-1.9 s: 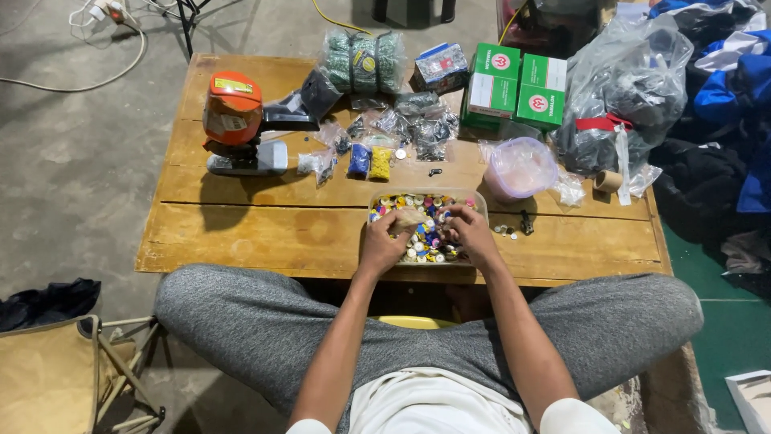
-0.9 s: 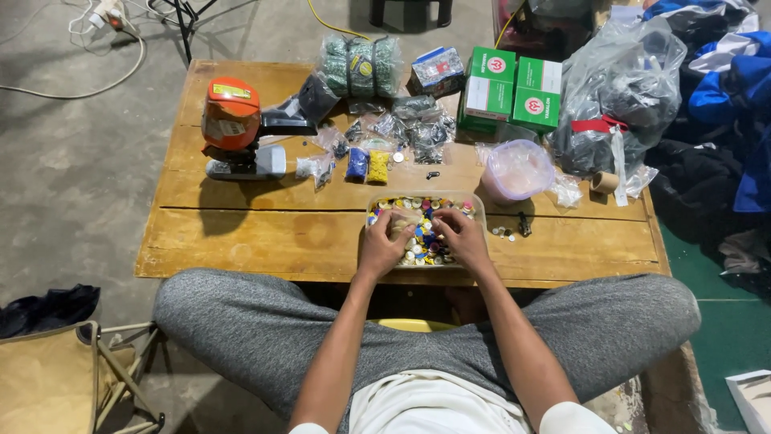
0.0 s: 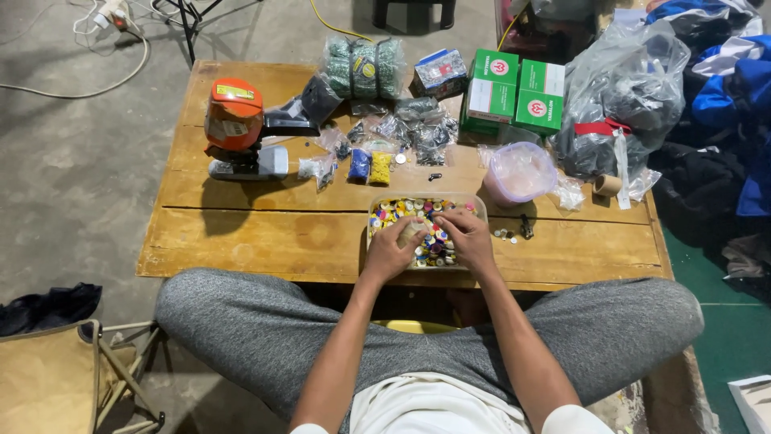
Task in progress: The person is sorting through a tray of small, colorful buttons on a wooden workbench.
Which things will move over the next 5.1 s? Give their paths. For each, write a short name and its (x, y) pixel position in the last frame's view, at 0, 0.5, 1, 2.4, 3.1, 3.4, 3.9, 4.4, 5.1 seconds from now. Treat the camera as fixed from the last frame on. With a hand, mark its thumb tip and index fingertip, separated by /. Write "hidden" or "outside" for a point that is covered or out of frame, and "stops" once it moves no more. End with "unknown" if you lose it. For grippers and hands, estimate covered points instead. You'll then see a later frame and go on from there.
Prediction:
left hand: (429, 233)/(424, 222) (432, 238)/(425, 228) (421, 232)/(404, 215) (414, 230)/(408, 226) (420, 226)/(411, 224) (429, 236)/(411, 222) (415, 236)/(413, 228) stops
right hand: (435, 218)/(434, 210) (437, 220)/(437, 218) (426, 249)/(420, 233) (444, 232)/(435, 211) (428, 233)/(428, 223) (432, 231)/(429, 223) (434, 225)/(440, 222) (438, 226)/(435, 211) (440, 235)/(431, 226)

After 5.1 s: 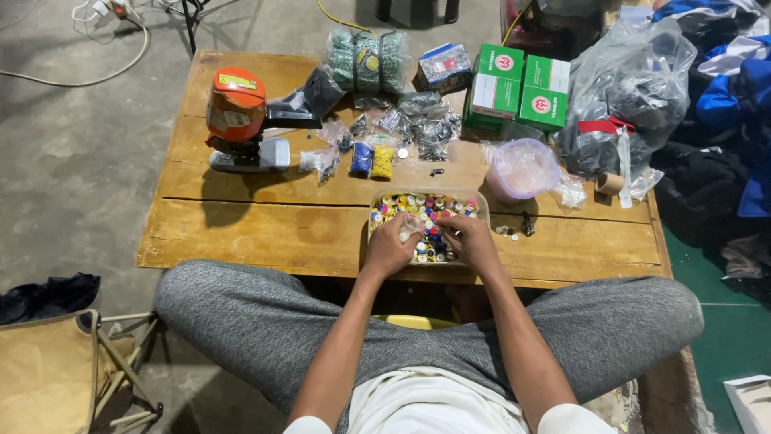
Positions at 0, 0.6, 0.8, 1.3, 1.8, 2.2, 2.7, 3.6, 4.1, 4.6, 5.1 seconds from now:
left hand: (422, 238)/(413, 229) (429, 235)/(415, 231) (430, 237)/(417, 231) (426, 251)/(424, 236) (427, 248)/(430, 225) (424, 239)/(424, 228) (431, 239)/(424, 228) (422, 222)/(419, 220) (423, 228)/(417, 225) (426, 229)/(418, 221) (425, 234)/(420, 219)
right hand: (442, 231)/(433, 222) (440, 232)/(432, 223) (436, 224)/(434, 214) (424, 230)/(429, 227) (428, 228)/(427, 223) (430, 226)/(429, 218) (436, 223)/(433, 216) (434, 238)/(427, 231) stops

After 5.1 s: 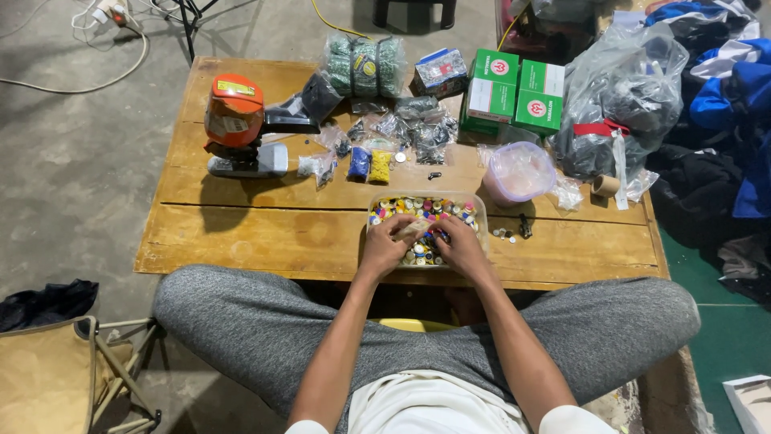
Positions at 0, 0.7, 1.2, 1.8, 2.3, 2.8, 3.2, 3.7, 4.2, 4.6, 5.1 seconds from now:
right hand: (436, 237)/(430, 228) (435, 236)/(427, 227) (435, 237)/(428, 227) (439, 232)/(431, 224) (440, 225)/(434, 215) (436, 228)/(431, 218) (435, 228)/(431, 219) (434, 229)/(429, 220) (433, 239)/(428, 226) (438, 233)/(433, 220) (448, 228)/(440, 212)

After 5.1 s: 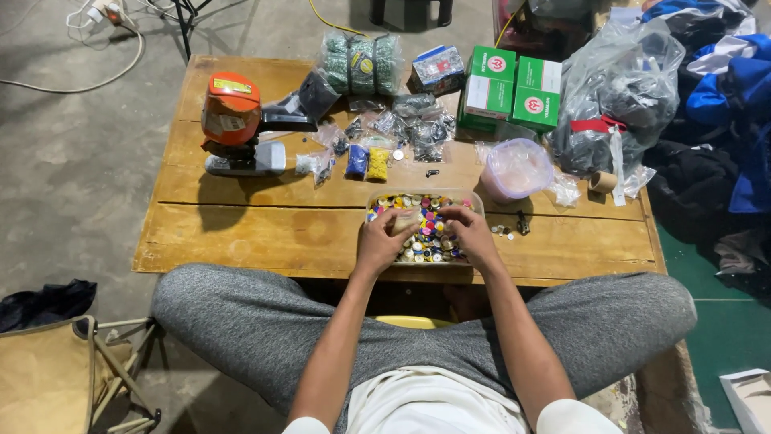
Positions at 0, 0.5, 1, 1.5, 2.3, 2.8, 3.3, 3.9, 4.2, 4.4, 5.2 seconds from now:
small clear plastic bag of beige buttons: (404, 222) (404, 224) (409, 229) (415, 232) (407, 218) (406, 219) (406, 220) (406, 224) (408, 230) stops
left hand: (421, 229)/(411, 213) (426, 230)/(412, 214) (430, 232)/(421, 225) (435, 242)/(425, 224) (425, 236)/(409, 209) (423, 238)/(406, 208) (425, 234)/(408, 206) (424, 235)/(412, 209) (430, 236)/(418, 221) (432, 242)/(423, 226) (426, 247)/(426, 222)
right hand: (447, 225)/(439, 209) (440, 228)/(436, 211) (431, 218)/(434, 208) (429, 221)/(428, 216) (434, 233)/(428, 221) (449, 221)/(440, 209) (432, 231)/(427, 219) (431, 228)/(428, 219) (435, 218)/(435, 210) (430, 221)/(433, 212) (426, 227)/(427, 219)

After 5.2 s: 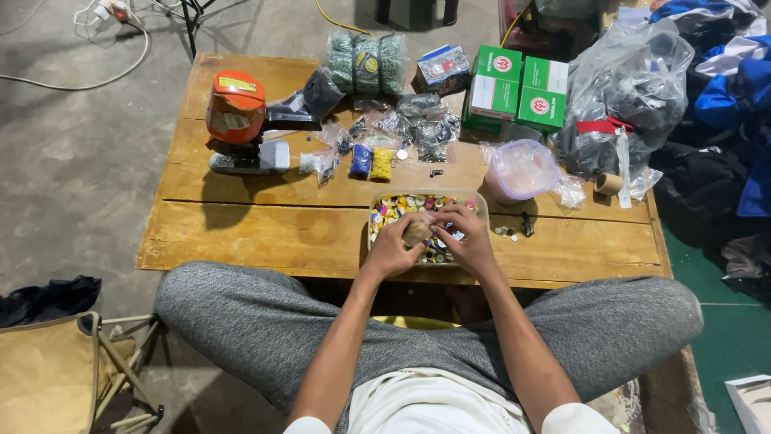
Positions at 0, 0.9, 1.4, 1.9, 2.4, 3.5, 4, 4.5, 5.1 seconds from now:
left hand: (429, 248)/(430, 222) (432, 232)/(421, 219) (428, 230)/(413, 217) (426, 229)/(413, 220) (421, 228)/(407, 216) (419, 221)/(409, 219) (432, 237)/(431, 220) (430, 238)/(428, 213) (427, 229)/(408, 210)
right hand: (429, 228)/(430, 220) (433, 229)/(434, 220) (432, 240)/(425, 228) (439, 222)/(434, 214) (447, 226)/(440, 209) (432, 226)/(426, 221) (438, 223)/(433, 210) (444, 215)/(436, 209) (446, 231)/(441, 211)

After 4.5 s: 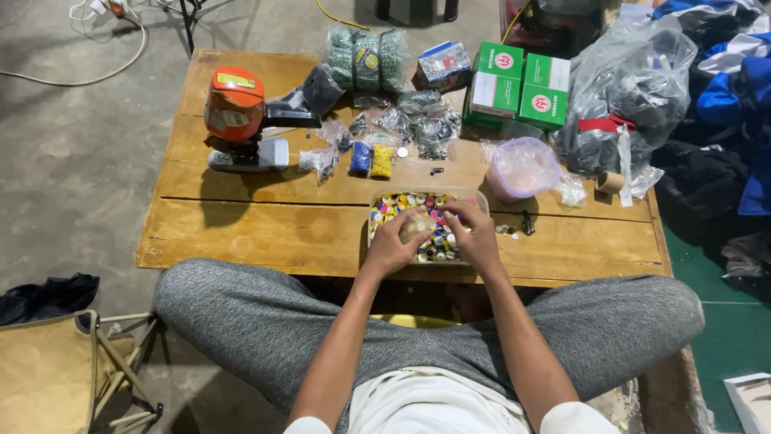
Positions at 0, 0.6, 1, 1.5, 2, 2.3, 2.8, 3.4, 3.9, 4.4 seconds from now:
small clear plastic bag of beige buttons: (416, 227) (408, 216) (404, 215) (403, 219) (404, 224) (416, 230) stops
left hand: (430, 236)/(428, 212) (427, 228)/(408, 208) (421, 222)/(406, 206) (418, 221)/(409, 206) (427, 225)/(416, 217) (432, 237)/(428, 224) (423, 241)/(426, 225) stops
right hand: (444, 213)/(436, 207) (446, 229)/(440, 209) (444, 228)/(437, 215) (435, 225)/(429, 218) (435, 220)/(432, 213) (426, 219)/(427, 208) (426, 227)/(424, 220) stops

